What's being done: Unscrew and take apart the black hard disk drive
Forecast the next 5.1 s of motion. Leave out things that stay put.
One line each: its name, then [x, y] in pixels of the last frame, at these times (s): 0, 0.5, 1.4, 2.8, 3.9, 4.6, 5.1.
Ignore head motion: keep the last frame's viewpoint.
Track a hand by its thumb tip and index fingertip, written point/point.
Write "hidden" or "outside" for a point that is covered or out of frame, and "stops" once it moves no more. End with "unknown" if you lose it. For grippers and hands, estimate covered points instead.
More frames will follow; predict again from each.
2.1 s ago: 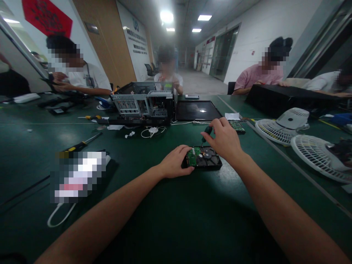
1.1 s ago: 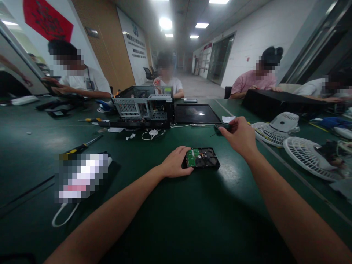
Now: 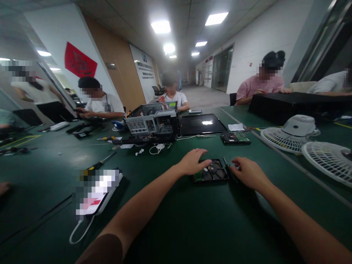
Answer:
black hard disk drive: [211, 172] [212, 170] [201, 156] [270, 150] hidden hidden [230, 154]
green circuit board: [199, 175] hidden hidden [262, 142] hidden [232, 154] [232, 154]
dark green-handled screwdriver: [231, 170] [231, 170] [215, 191] [214, 197] [203, 186] [194, 175] [191, 172]
left hand: [212, 160]/[209, 150] [214, 184]/[212, 154] [202, 168]/[203, 142] [216, 211]/[223, 187] [209, 195]/[209, 184] [202, 186]/[205, 172] [205, 183]/[203, 176]
right hand: [232, 165]/[232, 162] [230, 167]/[227, 163] [222, 160]/[221, 165] [290, 144]/[267, 142] unknown

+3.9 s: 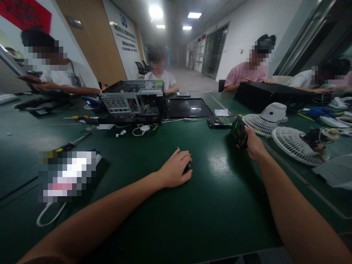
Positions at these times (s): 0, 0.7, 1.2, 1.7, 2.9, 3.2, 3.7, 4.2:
black hard disk drive: hidden hidden [215, 134] [191, 149] [178, 162] [178, 162] [178, 162] [180, 157]
dark green-handled screwdriver: [187, 165] [179, 155] [176, 152] [171, 147] [174, 145] [174, 145] [181, 145] [234, 129]
left hand: [192, 171]/[193, 162] [187, 164]/[190, 152] [189, 161]/[188, 155] [178, 143]/[177, 143] [183, 143]/[181, 138] [183, 143]/[181, 137] [189, 155]/[188, 134] [193, 164]/[180, 142]

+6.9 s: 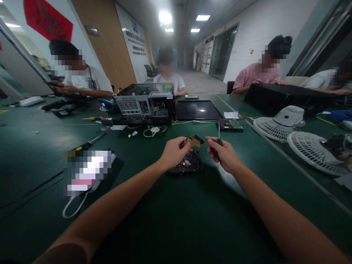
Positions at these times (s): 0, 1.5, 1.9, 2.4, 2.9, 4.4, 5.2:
green circuit board: [193, 142] [198, 157] [196, 158] [196, 158] [196, 158] [196, 159] [195, 161]
dark green-handled screwdriver: [219, 142] [212, 147] [210, 147] [210, 149] [211, 147] [208, 149] [207, 150]
left hand: [191, 143]/[193, 143] [196, 158]/[198, 149] [195, 158]/[197, 148] [195, 159]/[196, 148] [195, 159]/[195, 148] [195, 161]/[198, 147] [194, 161]/[197, 149]
right hand: [207, 140]/[205, 138] [200, 150]/[198, 144] [199, 152]/[198, 146] [198, 153]/[199, 148] [199, 153]/[200, 147] [198, 154]/[198, 147] [196, 155]/[197, 149]

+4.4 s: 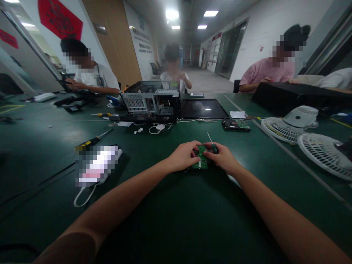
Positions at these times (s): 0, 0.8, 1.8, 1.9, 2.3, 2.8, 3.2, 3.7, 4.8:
dark green-handled screwdriver: [214, 148] [212, 149] [213, 149] [212, 149] [212, 149] [212, 149] [212, 149] [212, 149] [248, 143]
left hand: [200, 160]/[203, 146] [199, 159]/[203, 148] [200, 159]/[202, 149] [200, 158]/[201, 149] stops
right hand: [203, 153]/[204, 145] [201, 153]/[202, 147] [201, 153]/[202, 147] [201, 153]/[202, 147] [202, 153]/[203, 147] [202, 153]/[203, 148] [202, 153]/[203, 148] [202, 154]/[203, 148] [245, 143]/[246, 141]

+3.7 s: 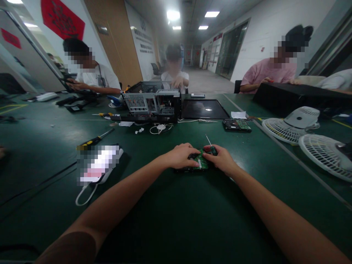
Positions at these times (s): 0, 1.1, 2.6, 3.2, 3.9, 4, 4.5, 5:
black hard disk drive: [191, 162] [193, 162] [193, 162] [200, 170] [201, 169] [201, 169] [200, 171] [193, 169]
green circuit board: [201, 161] [202, 161] [200, 161] [205, 173] [205, 172] [206, 173] [205, 174] [209, 171]
dark green-handled screwdriver: [213, 150] [249, 144] [242, 144] [218, 153] stops
left hand: [199, 165]/[202, 152] [199, 164]/[202, 152] [199, 177]/[203, 155] [199, 184]/[210, 165] [199, 182]/[210, 165] [199, 182]/[210, 165] [200, 185]/[210, 165] [215, 199]/[217, 178]
right hand: [203, 154]/[204, 148] [246, 144]/[247, 141] [239, 144]/[240, 144] [211, 155]/[210, 154] [211, 158]/[210, 158] stops

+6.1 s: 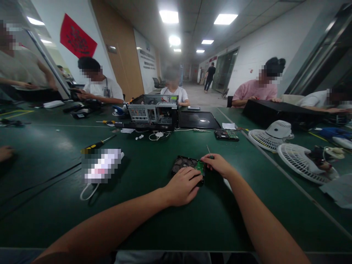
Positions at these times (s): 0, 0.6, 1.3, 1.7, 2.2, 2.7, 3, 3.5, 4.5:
left hand: [198, 189]/[204, 177] [197, 188]/[198, 181] stops
right hand: [201, 158]/[201, 160] [197, 158]/[199, 163] [199, 160]/[200, 159] [207, 156]/[208, 148] [211, 152]/[216, 148] [210, 151]/[216, 146] [214, 146]/[216, 146] [212, 147]/[216, 145] [217, 145]/[216, 143]

